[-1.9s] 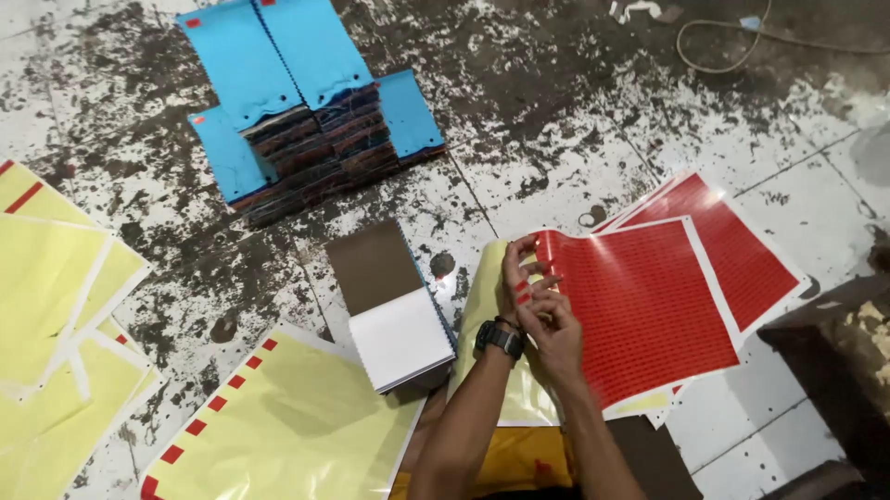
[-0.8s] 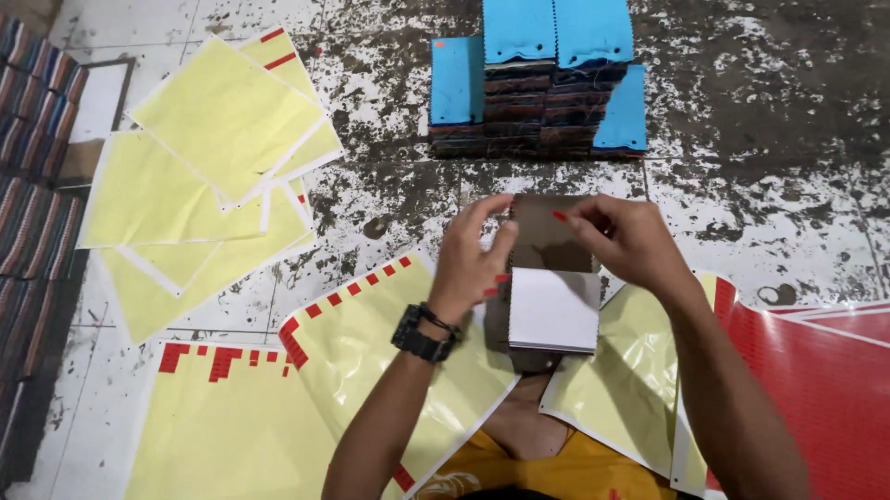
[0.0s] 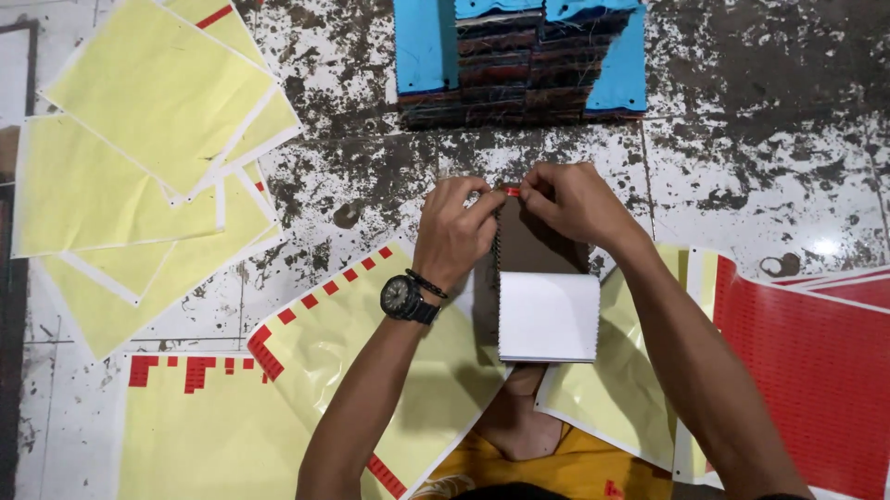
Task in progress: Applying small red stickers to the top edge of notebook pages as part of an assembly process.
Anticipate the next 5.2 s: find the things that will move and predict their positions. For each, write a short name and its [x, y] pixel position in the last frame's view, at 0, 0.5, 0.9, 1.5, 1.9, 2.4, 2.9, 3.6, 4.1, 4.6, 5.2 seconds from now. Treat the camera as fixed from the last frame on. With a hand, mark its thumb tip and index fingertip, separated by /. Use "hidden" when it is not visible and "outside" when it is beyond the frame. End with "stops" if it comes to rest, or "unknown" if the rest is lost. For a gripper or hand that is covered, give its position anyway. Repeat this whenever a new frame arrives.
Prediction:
small red sticker: hidden hidden [474, 160] [501, 194] [508, 190] [509, 189] [511, 192] hidden hidden hidden hidden
small red sticker: hidden hidden [491, 188] [496, 221] hidden hidden hidden [482, 196] [484, 198] [503, 207] [510, 190]
left hand: [483, 207]/[498, 200] [490, 200]/[504, 193] [461, 193]/[473, 170] [481, 207]/[498, 177] [470, 195]/[492, 182] [482, 200]/[503, 195] [471, 196]/[495, 182] [456, 195]/[468, 176] [461, 194]/[472, 174] [478, 196]/[497, 176] [473, 201]/[493, 199]
right hand: [524, 196]/[527, 195] [534, 197]/[529, 168] [531, 220]/[537, 225] [517, 201]/[513, 198] [523, 200]/[518, 198] [519, 196]/[525, 199] [534, 182]/[538, 190] [537, 204]/[544, 210] [509, 215]/[527, 205] [517, 211]/[514, 206] [521, 200]/[525, 202]

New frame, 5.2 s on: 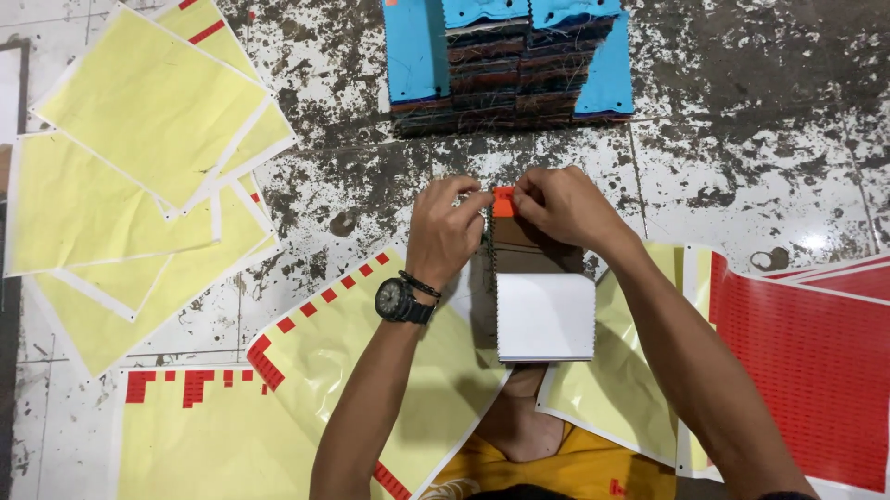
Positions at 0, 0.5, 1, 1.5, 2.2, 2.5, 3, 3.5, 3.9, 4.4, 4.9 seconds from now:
small red sticker: hidden hidden [467, 238] [468, 234] [469, 230] [469, 229] [500, 224] [504, 199] [506, 197] [507, 195] hidden
small red sticker: hidden hidden [458, 251] [460, 248] [461, 244] [462, 243] [489, 239] hidden hidden hidden [479, 231]
left hand: [469, 205]/[488, 202] [485, 213]/[499, 198] [478, 198]/[488, 169] [483, 194]/[501, 185] [483, 210]/[499, 202] [469, 191]/[483, 173] [507, 172]/[518, 168] [467, 189]/[475, 184] [482, 199]/[496, 199] [478, 201]/[494, 192] [492, 163]/[509, 157]
right hand: [516, 202]/[520, 204] [532, 195]/[532, 184] [524, 227]/[518, 219] [519, 207]/[514, 205] [532, 197]/[533, 184] [532, 208]/[536, 207] [510, 229]/[506, 225] [518, 206]/[514, 207] [516, 206]/[517, 204] [525, 196]/[529, 195] [506, 238]/[500, 229]

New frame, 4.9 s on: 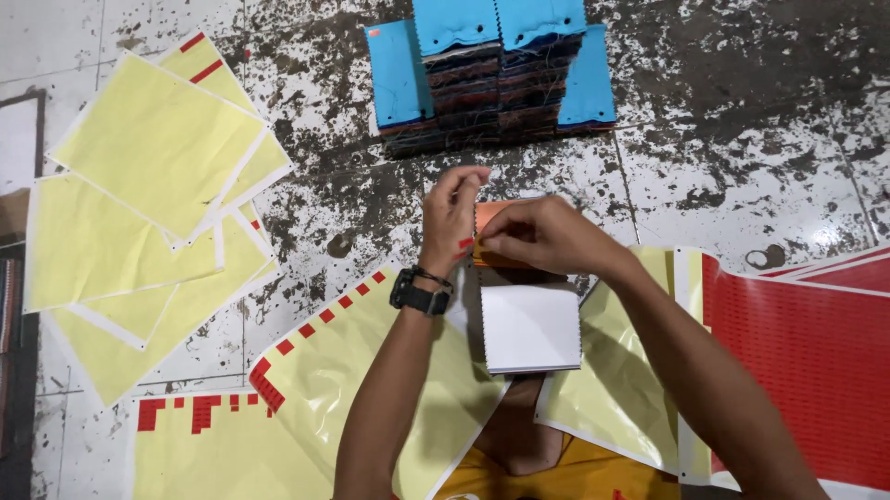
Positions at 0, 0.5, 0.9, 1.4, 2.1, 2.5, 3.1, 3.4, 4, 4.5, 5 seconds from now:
small red sticker: [464, 243] [480, 237] [488, 215] [487, 210] [493, 210] hidden hidden hidden hidden hidden hidden
small red sticker: hidden hidden hidden hidden hidden [467, 250] [488, 215] [486, 212] [494, 210] hidden hidden
left hand: [473, 177]/[489, 170] [480, 170]/[495, 171] [440, 181]/[447, 174] [464, 214]/[481, 213] [449, 208]/[462, 193] [462, 170]/[484, 166] [447, 191]/[454, 186] [456, 208]/[462, 195] [485, 211]/[479, 190] [466, 200]/[488, 198] [477, 236]/[492, 209]
right hand: [487, 249]/[482, 240] [493, 246]/[490, 245] [499, 219]/[497, 217] [494, 217]/[500, 217] [505, 219]/[514, 218] [482, 252]/[474, 245] [501, 223]/[498, 222] [497, 214]/[498, 215] [515, 217]/[511, 194] [514, 253]/[522, 242] [515, 227]/[501, 203]

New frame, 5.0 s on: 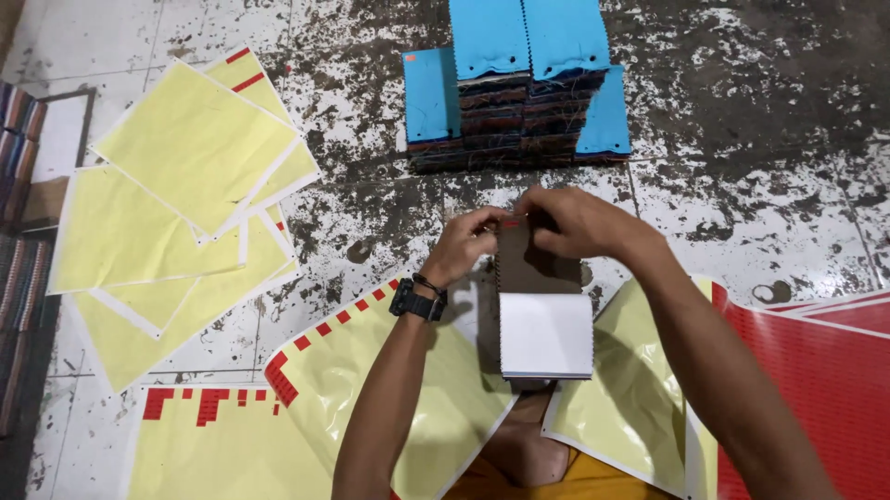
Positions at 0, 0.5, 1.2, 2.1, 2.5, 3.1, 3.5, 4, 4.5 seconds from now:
red sticker sheet with yellow backing: [747, 396] [747, 396] [747, 396] [747, 396] [771, 398] [780, 394] stops
left hand: [498, 247]/[513, 224] [492, 209]/[505, 221] [521, 251]/[527, 229] [727, 391]/[735, 343] [713, 386]/[722, 356] [705, 359]/[698, 355] [696, 340]/[691, 339] [704, 349]/[707, 308] [694, 344]/[677, 297]
right hand: [536, 241]/[523, 218] [539, 240]/[533, 223] [511, 376]/[527, 348] [737, 362]/[732, 348] [690, 368]/[710, 365] [696, 382]/[702, 367] [689, 357]/[699, 360] [696, 361]/[708, 361] [695, 354]/[714, 354]

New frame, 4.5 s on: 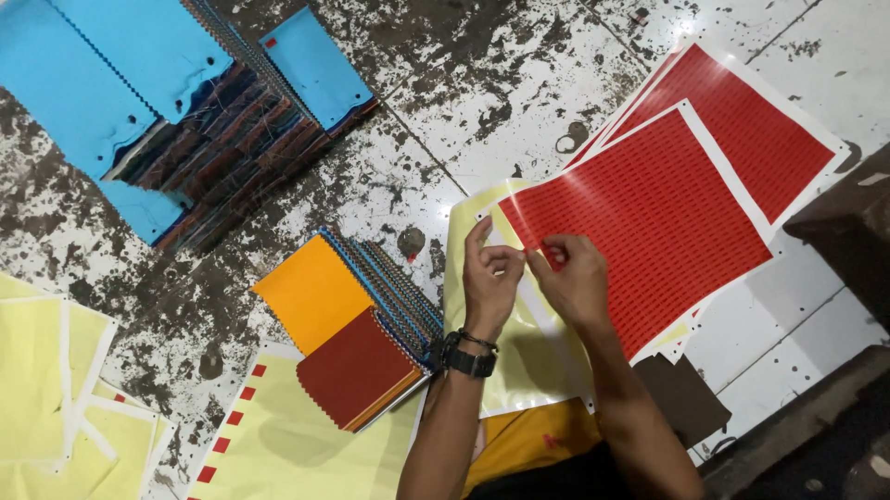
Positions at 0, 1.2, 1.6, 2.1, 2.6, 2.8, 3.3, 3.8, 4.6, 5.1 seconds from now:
small red sticker: hidden hidden [470, 203] [461, 196] [460, 201] [469, 191] [471, 195] [457, 208] [442, 221] [227, 338]
left hand: [518, 258]/[484, 220] [526, 258]/[493, 208] [513, 242]/[475, 211] [472, 222]/[463, 199] [460, 234]/[459, 207] [457, 224]/[467, 195] [449, 225]/[463, 194] [434, 245]/[449, 211] [411, 268]/[429, 226] [213, 383]/[281, 349]
right hand: [531, 258]/[548, 244] [520, 262]/[529, 253] [520, 246]/[535, 237] [508, 264]/[516, 264] [521, 240]/[535, 232] [523, 239]/[531, 234] [494, 272]/[526, 244] [520, 239]/[528, 233] [499, 305]/[514, 279] [311, 344]/[307, 344]

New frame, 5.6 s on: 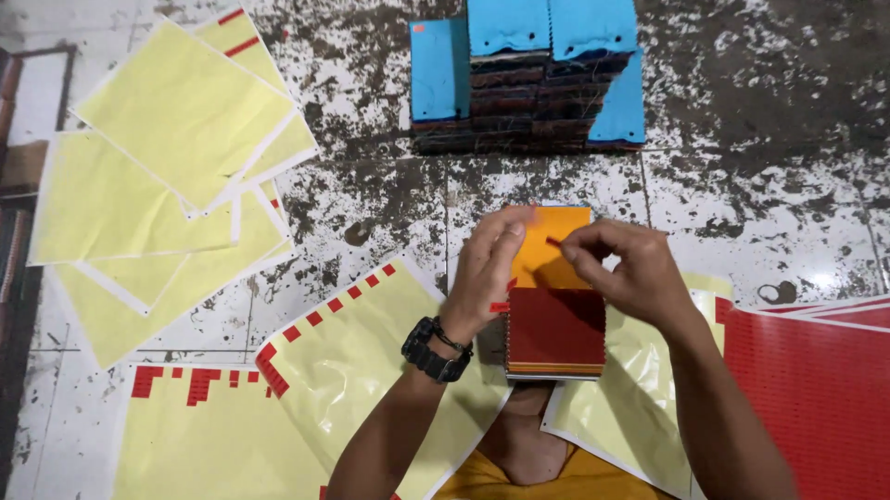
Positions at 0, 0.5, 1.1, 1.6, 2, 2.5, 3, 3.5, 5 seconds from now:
small red sticker: [553, 242] [520, 216] [518, 213] [517, 214] hidden hidden hidden hidden hidden
small red sticker: [533, 210] hidden hidden [486, 201] [495, 209] [509, 211] [517, 216] [523, 217] hidden
left hand: [519, 225]/[541, 219] [484, 227]/[495, 215] [492, 226]/[513, 220] [472, 217]/[490, 193] [481, 222]/[497, 202] [490, 228]/[507, 196] [482, 220]/[506, 214] [499, 222]/[510, 221] [477, 219]/[497, 215]
right hand: [566, 253]/[563, 248] [531, 220]/[529, 222] [538, 212]/[531, 196] [536, 212]/[531, 198] [537, 247]/[532, 237] [525, 220]/[521, 219] [528, 224]/[528, 224] [537, 221]/[536, 207] [526, 224]/[528, 226]

